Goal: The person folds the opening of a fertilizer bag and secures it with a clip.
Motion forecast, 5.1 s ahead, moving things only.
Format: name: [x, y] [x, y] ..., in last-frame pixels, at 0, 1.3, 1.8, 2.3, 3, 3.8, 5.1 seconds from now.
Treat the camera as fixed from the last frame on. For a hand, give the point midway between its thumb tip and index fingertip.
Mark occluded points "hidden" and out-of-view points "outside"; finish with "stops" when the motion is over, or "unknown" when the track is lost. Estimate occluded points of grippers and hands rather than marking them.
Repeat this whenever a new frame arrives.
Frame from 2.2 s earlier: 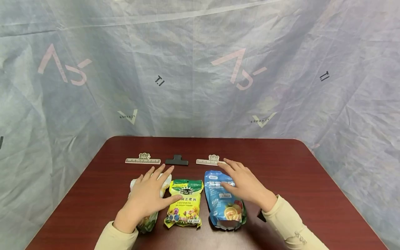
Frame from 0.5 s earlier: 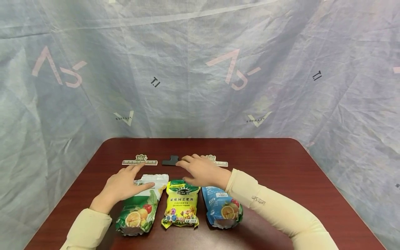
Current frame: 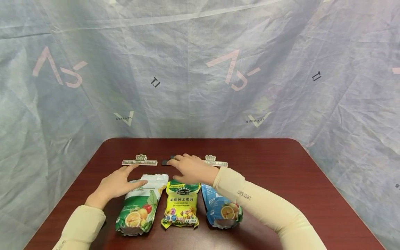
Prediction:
left hand: [142, 173] [134, 176] [133, 173] [134, 175] [135, 176] stops
right hand: [170, 172] [160, 172] [162, 173] [161, 173] stops

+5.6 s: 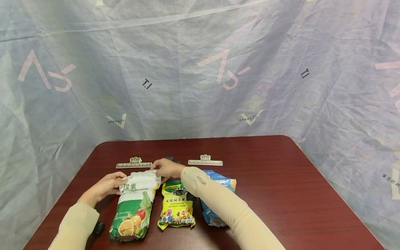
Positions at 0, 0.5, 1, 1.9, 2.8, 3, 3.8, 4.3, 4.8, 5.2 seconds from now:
green and white fertilizer bag: [135, 204] [134, 203] [134, 200] [134, 196] [135, 191] [135, 190] [136, 186] [138, 183] [140, 181] [140, 181]
left hand: [128, 181] [125, 179] [125, 175] [123, 170] [120, 166] stops
right hand: [153, 174] [151, 172] [151, 169] [150, 164] [149, 160] [148, 159] [147, 158] [149, 156] stops

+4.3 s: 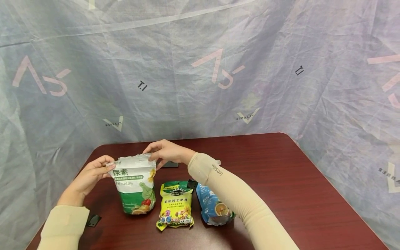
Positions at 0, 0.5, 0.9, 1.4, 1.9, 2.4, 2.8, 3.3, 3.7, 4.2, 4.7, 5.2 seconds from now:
left hand: [114, 166] [115, 165] [115, 165] [116, 164] [121, 161] [126, 169] stops
right hand: [145, 157] [146, 157] [146, 157] [145, 158] [146, 158] [146, 158] [146, 159] [147, 159] [149, 159] [150, 158] [145, 163] [143, 171]

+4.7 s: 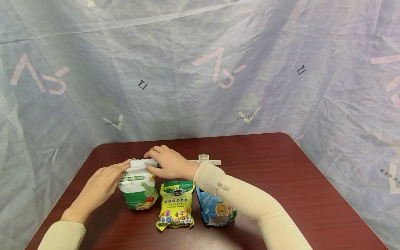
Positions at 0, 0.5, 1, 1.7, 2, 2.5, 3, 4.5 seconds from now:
left hand: [127, 171] [127, 171] [127, 171] [126, 173] [126, 174] [126, 175] [124, 176] [119, 176]
right hand: [145, 163] [143, 171] [144, 173] [144, 174] [144, 174] [144, 174] [146, 175] [148, 173]

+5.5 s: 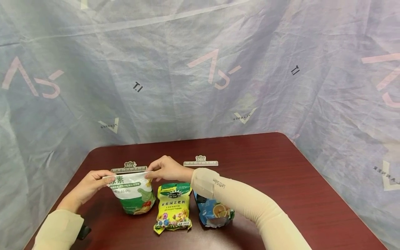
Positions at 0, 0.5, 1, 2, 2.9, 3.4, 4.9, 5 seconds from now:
left hand: [114, 179] [114, 172] [115, 156] [123, 157] [134, 165] [132, 166] [129, 168] [129, 169]

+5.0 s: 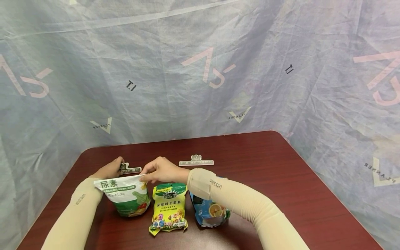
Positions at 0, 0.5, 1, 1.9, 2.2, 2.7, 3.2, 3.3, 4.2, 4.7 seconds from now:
long white bag clip: [124, 169] [124, 170] [124, 169] [121, 173] [117, 171] [110, 166] [109, 164] [109, 164] [117, 161] [121, 162]
left hand: [123, 170] [125, 167] [126, 170] [119, 174] [116, 171] [109, 165] [109, 161] [109, 161] [119, 159] [124, 160]

